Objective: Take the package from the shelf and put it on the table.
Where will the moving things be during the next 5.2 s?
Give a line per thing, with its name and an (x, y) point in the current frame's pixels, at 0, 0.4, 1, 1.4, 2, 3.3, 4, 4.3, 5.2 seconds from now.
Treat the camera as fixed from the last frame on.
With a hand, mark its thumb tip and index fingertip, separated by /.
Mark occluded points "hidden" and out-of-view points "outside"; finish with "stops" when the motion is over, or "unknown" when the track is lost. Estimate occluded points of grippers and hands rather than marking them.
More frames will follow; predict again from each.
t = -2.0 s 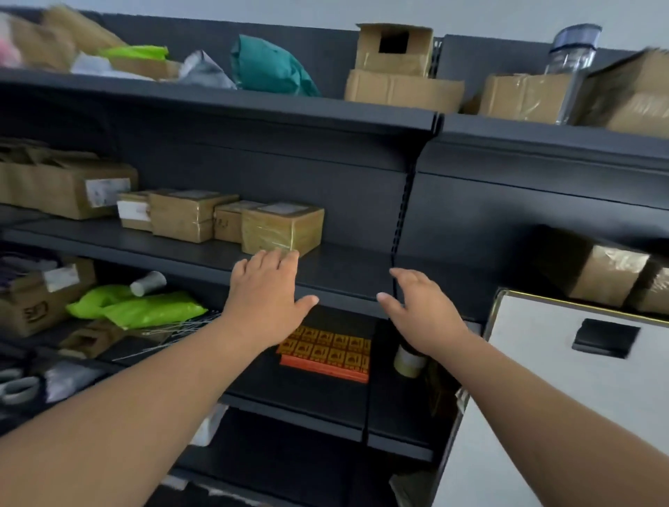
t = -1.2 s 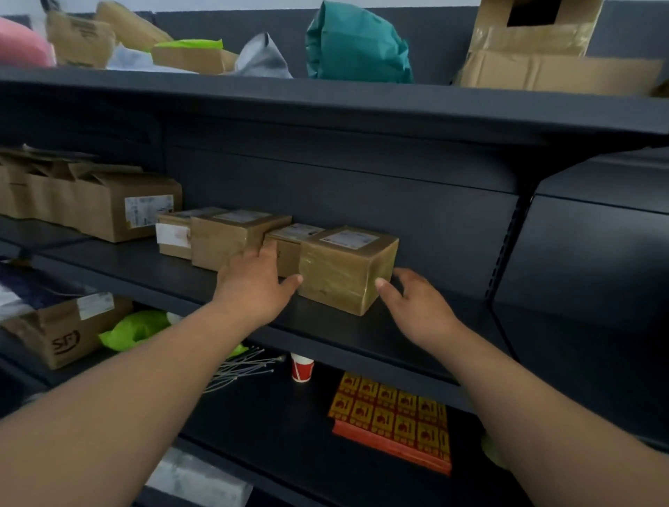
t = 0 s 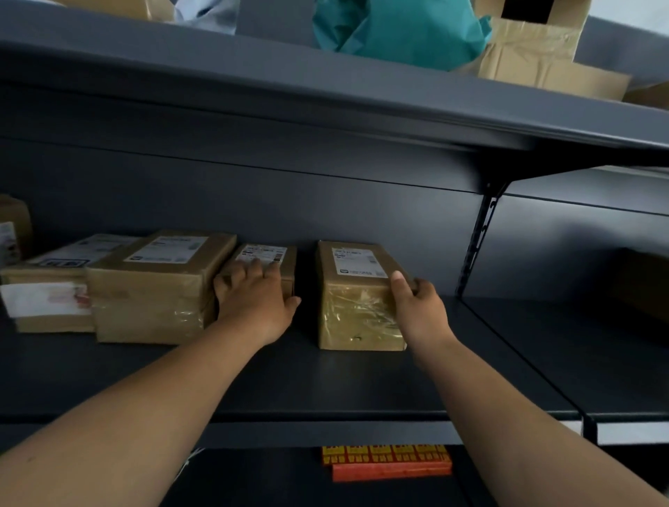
cardboard box with yellow tape: (360, 295) (372, 296) (373, 295) (380, 300) (526, 350) hidden outside outside outside
small cardboard box: (259, 274) (296, 283) (298, 285) (300, 285) (378, 300) outside outside outside outside
left hand: (299, 291)/(274, 255) (317, 278)/(299, 250) (300, 272)/(268, 259) (289, 270)/(274, 270) (363, 294)/(343, 278) outside outside outside outside
right hand: (398, 269)/(410, 274) (417, 273)/(411, 282) (409, 274)/(405, 291) (423, 289)/(423, 298) (582, 343)/(554, 337) unknown

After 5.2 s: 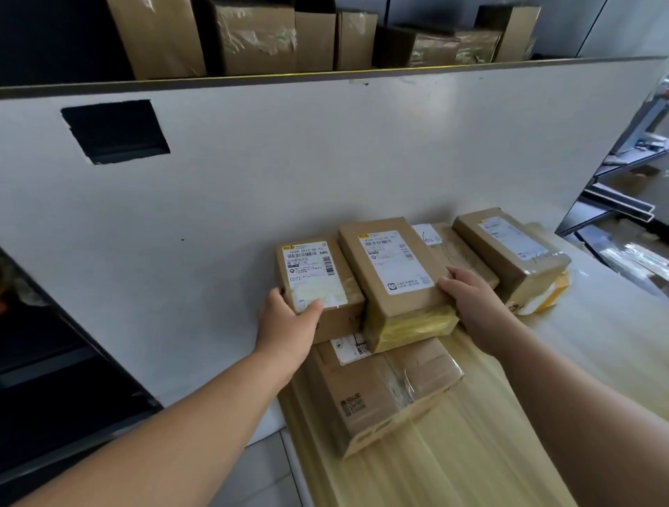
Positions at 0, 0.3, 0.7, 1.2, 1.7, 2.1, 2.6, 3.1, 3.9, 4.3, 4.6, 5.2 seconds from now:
cardboard box with yellow tape: (397, 282) (396, 281) (406, 325) stops
small cardboard box: (319, 286) (318, 286) (326, 306) stops
left hand: (316, 298)/(297, 288) (320, 299)/(284, 277) (302, 292)/(263, 228) (71, 290)/(6, 198) unknown
right hand: (436, 280)/(426, 273) (432, 262)/(445, 251) (356, 252)/(368, 221) (142, 253)/(160, 195) outside unknown

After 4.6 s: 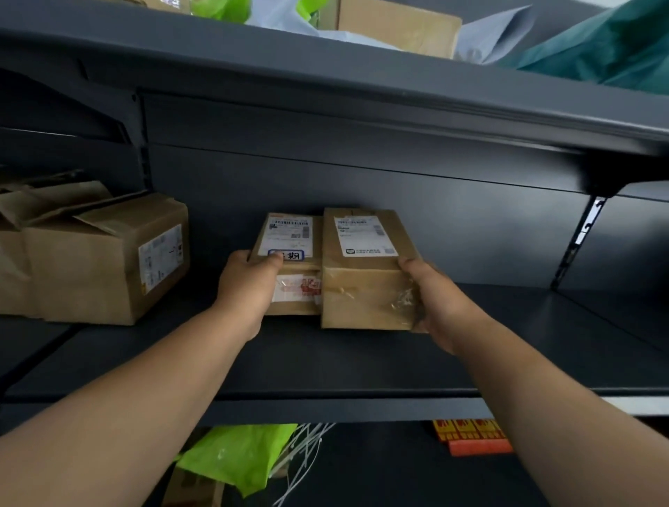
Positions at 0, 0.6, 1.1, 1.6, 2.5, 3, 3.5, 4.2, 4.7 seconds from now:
larger clear-taped cardboard box: (368, 268) (618, 319) outside outside outside outside outside outside outside
small box with red-and-white side label: (289, 263) (519, 297) outside outside outside outside outside outside outside
left hand: (278, 247)/(268, 250) (524, 280)/(502, 275) outside outside outside outside outside outside outside
right hand: (400, 257)/(396, 260) outside outside outside outside outside outside outside outside

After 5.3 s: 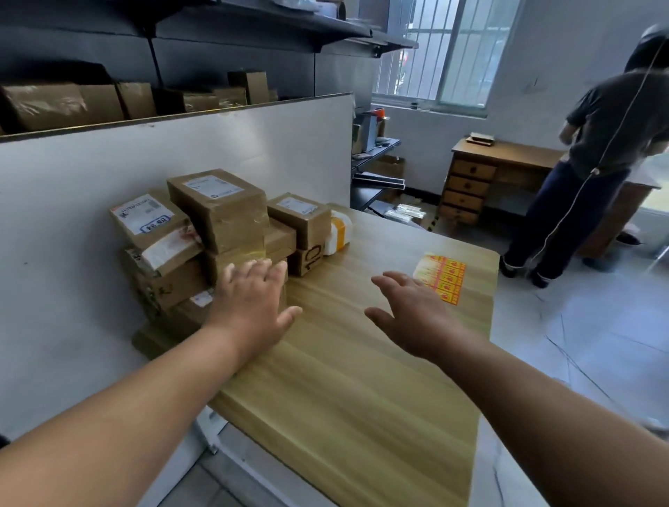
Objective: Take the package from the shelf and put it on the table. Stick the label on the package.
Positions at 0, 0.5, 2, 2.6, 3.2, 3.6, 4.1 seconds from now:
red and yellow fragile sticker sheet: (440, 278) (440, 278) (440, 278) (441, 278) (446, 272) (447, 253) (432, 206)
left hand: (303, 298)/(284, 252) (422, 310)/(390, 271) (434, 265)/(410, 258) (420, 278)/(399, 281) (420, 275)/(424, 274) (419, 237)/(410, 232) (437, 237)/(438, 238)
right hand: (364, 306)/(370, 270) (471, 303)/(462, 274) (437, 268)/(429, 261) (435, 288)/(423, 273) (436, 270)/(422, 257) (444, 237)/(443, 242) (435, 210)/(430, 208)

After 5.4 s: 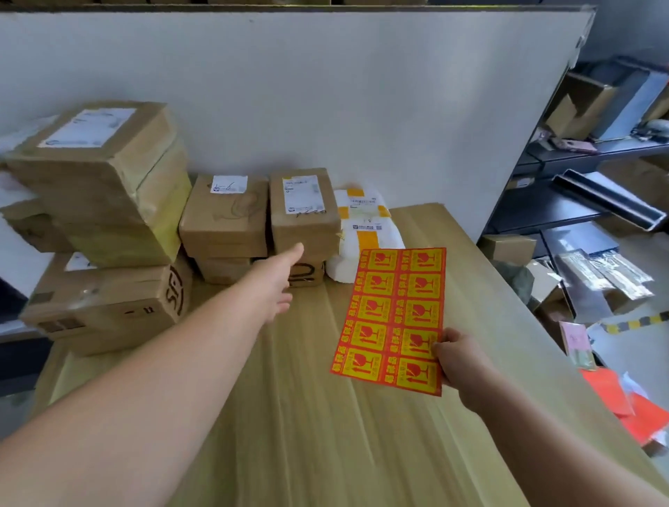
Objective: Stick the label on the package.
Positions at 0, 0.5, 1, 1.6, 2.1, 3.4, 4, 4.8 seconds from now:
flat box with label and handwriting: (304, 211) (301, 212) (302, 210) (353, 252) (306, 354) (312, 341) (314, 330) (301, 352)
red and yellow fragile sticker sheet: (393, 318) (408, 314) (418, 330) (412, 342) stops
left hand: (306, 244)/(286, 265) (314, 202)/(297, 248) (315, 213)/(308, 236) (329, 254)/(323, 261) (275, 322)/(270, 333) (287, 402)/(273, 385) (288, 342)/(242, 299) (282, 378)/(266, 379)
right hand: (434, 342)/(422, 342) (447, 336)/(435, 335) (454, 349)/(444, 349) (442, 296)/(440, 310) (357, 333)/(374, 300) (332, 343)/(332, 339) (331, 352)/(323, 361) (326, 360)/(334, 346)

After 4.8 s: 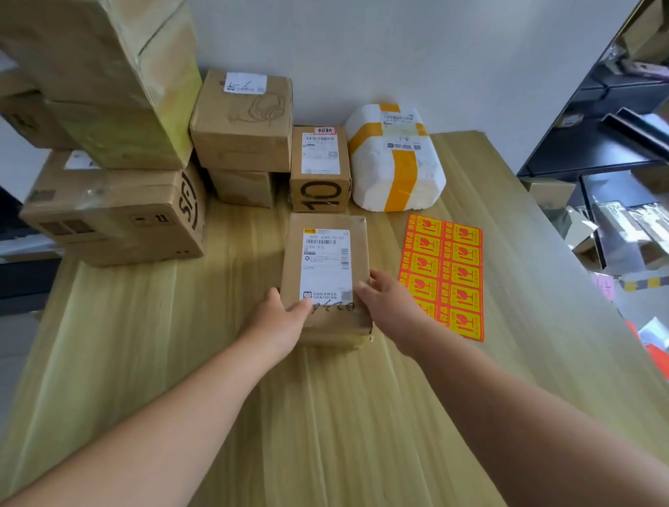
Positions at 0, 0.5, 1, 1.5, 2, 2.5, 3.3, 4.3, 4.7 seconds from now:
red and yellow fragile sticker sheet: (442, 275) (441, 274) (435, 273) (466, 212) (304, 194) (224, 67) (310, 150) (182, 107) (226, 92)
left hand: (308, 296)/(289, 298) (365, 274)/(341, 230) (388, 275)/(365, 231) (412, 249)/(417, 271) (292, 260)/(287, 257) (314, 191)/(330, 213) (336, 208)/(328, 206) (298, 198)/(273, 177) (335, 235)/(313, 196)
right hand: (356, 281)/(363, 270) (445, 314)/(485, 315) (478, 307)/(474, 302) (525, 284)/(522, 279) (453, 233)/(436, 239) (395, 180)/(380, 161) (448, 89)/(430, 122) (297, 175)/(289, 166) (351, 99)/(351, 129)

